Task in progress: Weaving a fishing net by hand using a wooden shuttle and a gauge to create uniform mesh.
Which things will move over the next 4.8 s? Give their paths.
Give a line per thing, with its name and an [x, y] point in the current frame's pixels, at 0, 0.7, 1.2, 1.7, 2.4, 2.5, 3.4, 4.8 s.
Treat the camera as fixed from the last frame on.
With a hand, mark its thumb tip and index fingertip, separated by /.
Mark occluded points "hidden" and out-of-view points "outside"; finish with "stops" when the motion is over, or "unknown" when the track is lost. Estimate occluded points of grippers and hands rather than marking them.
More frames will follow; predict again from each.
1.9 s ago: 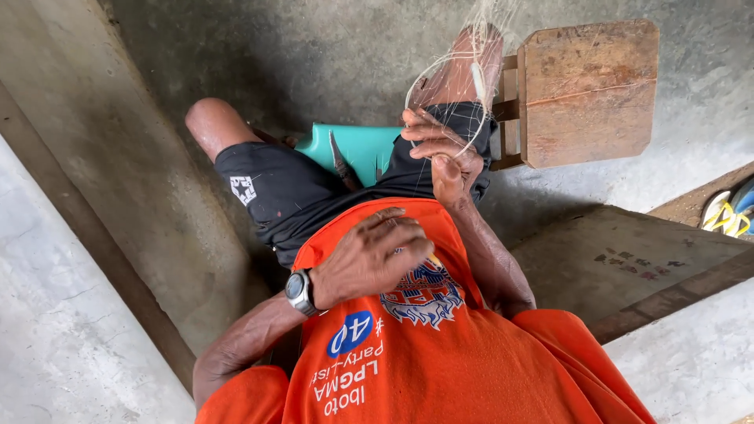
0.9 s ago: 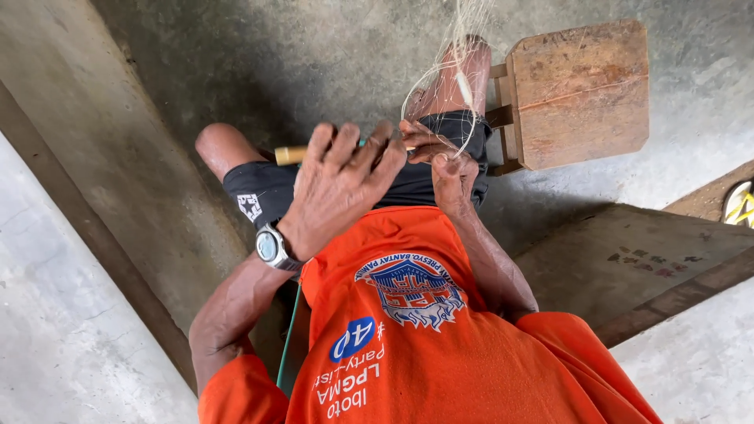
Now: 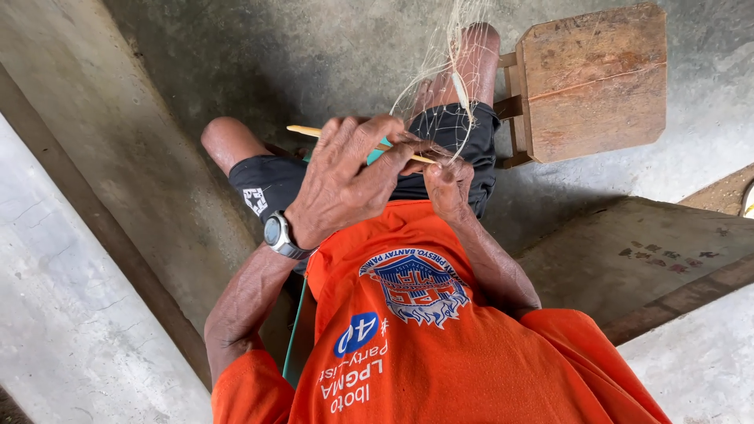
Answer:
wooden netting shuttle: [359, 144] [402, 244] [372, 199] [332, 193] [362, 183] [363, 184] [350, 201] [357, 199]
fishing net with cord and weights: [443, 85] [436, 86] [423, 73] [414, 79] [417, 71] [415, 71] [408, 61] [413, 66]
left hand: [394, 149]/[410, 144] [405, 248]/[417, 245] [392, 193]/[406, 178] [356, 187]/[376, 166] [389, 161]/[403, 156] [390, 162]/[400, 159] [370, 171]/[383, 161] [399, 180]/[398, 156]
right hand: [430, 166]/[409, 173] [440, 164]/[397, 162] [435, 149]/[384, 130] [398, 172]/[374, 130] [394, 157]/[373, 123] [391, 158]/[367, 123] [396, 144]/[380, 133] [423, 150]/[414, 150]

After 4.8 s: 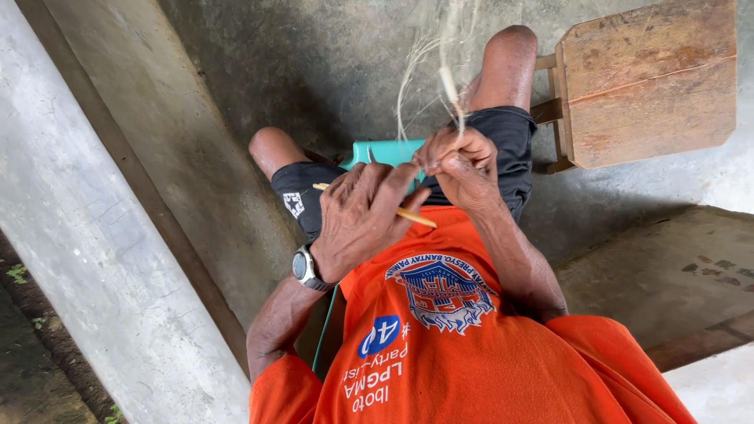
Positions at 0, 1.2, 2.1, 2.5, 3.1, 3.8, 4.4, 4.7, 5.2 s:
wooden netting shuttle: [376, 205] [504, 250] [505, 250] [493, 256] [477, 195] [378, 172] [391, 192] [370, 188] [369, 178]
fishing net with cord and weights: [436, 77] [520, 51] [530, 50] [485, 61] [465, 74] [444, 89] [438, 85] [435, 95] [434, 93]
left hand: [417, 187]/[415, 165] [520, 299]/[551, 280] [522, 272]/[553, 259] [506, 271]/[532, 263] [484, 193]/[501, 173] [396, 169]/[410, 159] [408, 184]/[418, 176] [401, 175]/[400, 169] [407, 167]/[411, 165]
right hand: [446, 158]/[438, 158] [520, 145]/[522, 135] [498, 154]/[510, 146] [472, 153]/[482, 145] [452, 169]/[470, 158] [417, 186]/[432, 172] [410, 188]/[421, 181] [400, 192]/[415, 190] [401, 183]/[413, 181]

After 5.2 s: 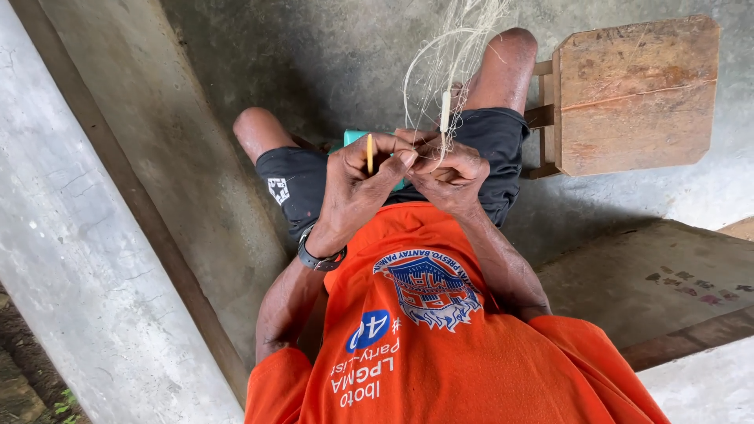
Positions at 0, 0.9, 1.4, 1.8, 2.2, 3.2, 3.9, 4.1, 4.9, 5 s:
wooden netting shuttle: [370, 163] [355, 167] [362, 169] [376, 168] [367, 181] [365, 175] [367, 163] [371, 160] [357, 150] [369, 144]
fishing net with cord and weights: [443, 80] [428, 74] [436, 78] [445, 77] [437, 75] [457, 70] [471, 65] [463, 63] [437, 32] [460, 37]
left hand: [410, 154]/[415, 153] [398, 154]/[399, 159] [415, 156]/[420, 143] [421, 157]/[428, 150] [402, 168]/[414, 162] [409, 168]/[411, 170] [398, 135]/[402, 138] [395, 132]/[411, 128] [392, 130]/[406, 101] [426, 148]/[432, 113]
right hand: [399, 171]/[412, 170] [398, 165]/[411, 143] [401, 172]/[427, 118] [408, 173]/[435, 120] [405, 178]/[426, 117] [419, 156]/[420, 153] [452, 150]/[448, 139] [468, 149]/[460, 139] [463, 104]/[442, 91] [464, 117]/[454, 108]

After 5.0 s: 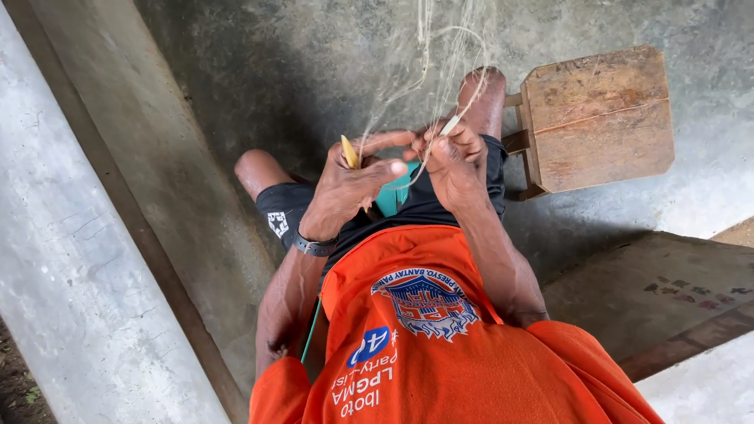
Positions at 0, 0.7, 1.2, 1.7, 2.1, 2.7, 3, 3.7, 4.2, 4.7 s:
wooden netting shuttle: [356, 170] [363, 169] [370, 166] [383, 163] [401, 168] [418, 167] [422, 167] [432, 167] [444, 170] [434, 165]
fishing net with cord and weights: [426, 77] [444, 85] [446, 93] [468, 88] [457, 84] [489, 85] [501, 88] [502, 87] [524, 94] [516, 89]
left hand: [405, 169]/[409, 140] [410, 158]/[408, 156] [415, 157]/[411, 155] [423, 150]/[421, 148] [442, 154]/[440, 147] [459, 147]/[454, 148] [464, 152]/[461, 151] [478, 156]/[476, 152] [480, 156]/[489, 147] [470, 149]/[476, 145]
right hand: [438, 142]/[429, 135] [479, 140]/[473, 141] [484, 165]/[486, 147] [486, 161]/[500, 153] [474, 155]/[468, 152] [508, 152]/[502, 151] [527, 148]/[517, 147] [504, 165]/[497, 164] [525, 162]/[513, 162] [537, 157]/[521, 158]

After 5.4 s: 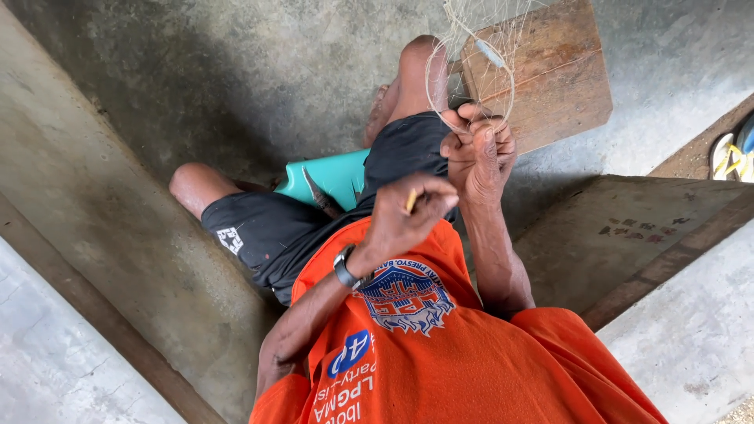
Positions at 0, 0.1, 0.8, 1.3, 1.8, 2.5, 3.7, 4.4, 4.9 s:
wooden netting shuttle: [410, 204] [427, 235] [420, 260] [413, 196] [381, 177] [438, 170] [378, 188] [395, 187] [398, 189]
fishing net with cord and weights: [474, 59] [479, 56] [465, 70] [453, 77] [438, 85] [422, 78] [431, 80] [423, 83] [423, 94]
left hand: [455, 197]/[457, 191] [471, 224]/[479, 220] [471, 250]/[461, 223] [414, 203]/[429, 168] [391, 167]/[417, 149] [463, 178]/[466, 168] [394, 176]/[410, 159] [411, 184]/[429, 176] [393, 196]/[397, 182]
right hand: [485, 130]/[475, 133] [488, 127]/[476, 132] [494, 138]/[481, 141] [474, 150]/[461, 151] [457, 161]/[438, 163] [441, 169]/[437, 161] [450, 161]/[445, 157] [448, 168]/[440, 165] [435, 175]/[438, 171]

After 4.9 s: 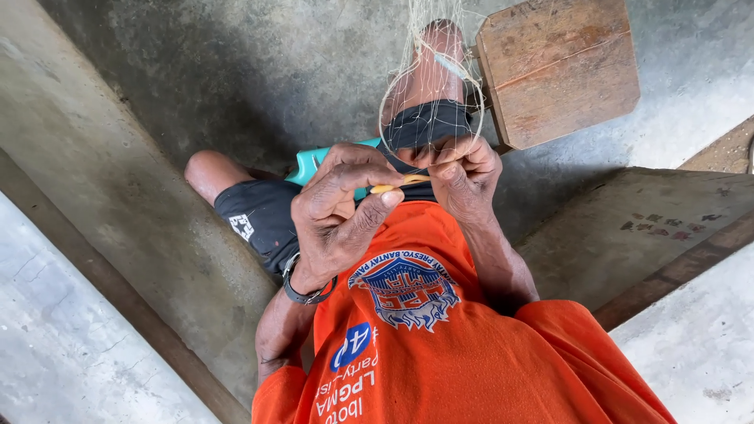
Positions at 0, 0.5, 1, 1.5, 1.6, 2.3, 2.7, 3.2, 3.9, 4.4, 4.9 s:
wooden netting shuttle: [398, 183] [360, 205] [347, 157] [356, 249] [350, 240] [350, 186] [381, 147] [380, 192] [354, 208] [373, 233] [375, 227]
fishing net with cord and weights: [431, 82] [428, 87] [438, 82] [450, 85] [462, 76] [479, 71] [463, 74] [436, 103] [452, 99] [438, 107] [422, 109]
left hand: [392, 190]/[397, 175] [338, 222]/[348, 207] [311, 129]/[325, 116] [351, 247]/[360, 230] [356, 237]/[369, 228] [351, 179]/[366, 160] [395, 148]/[402, 127] [420, 174]/[419, 168] [393, 188]/[393, 186] [406, 199]/[420, 195] [393, 199]/[415, 182]
right hand: [441, 167]/[445, 163] [433, 178]/[434, 175] [434, 173]/[445, 164] [433, 164]/[447, 160] [456, 163]/[463, 156] [465, 169]/[471, 164] [466, 168]/[466, 153] [426, 187]/[448, 176] [436, 185]/[456, 182] [441, 189]/[443, 183] [422, 201]/[425, 191]

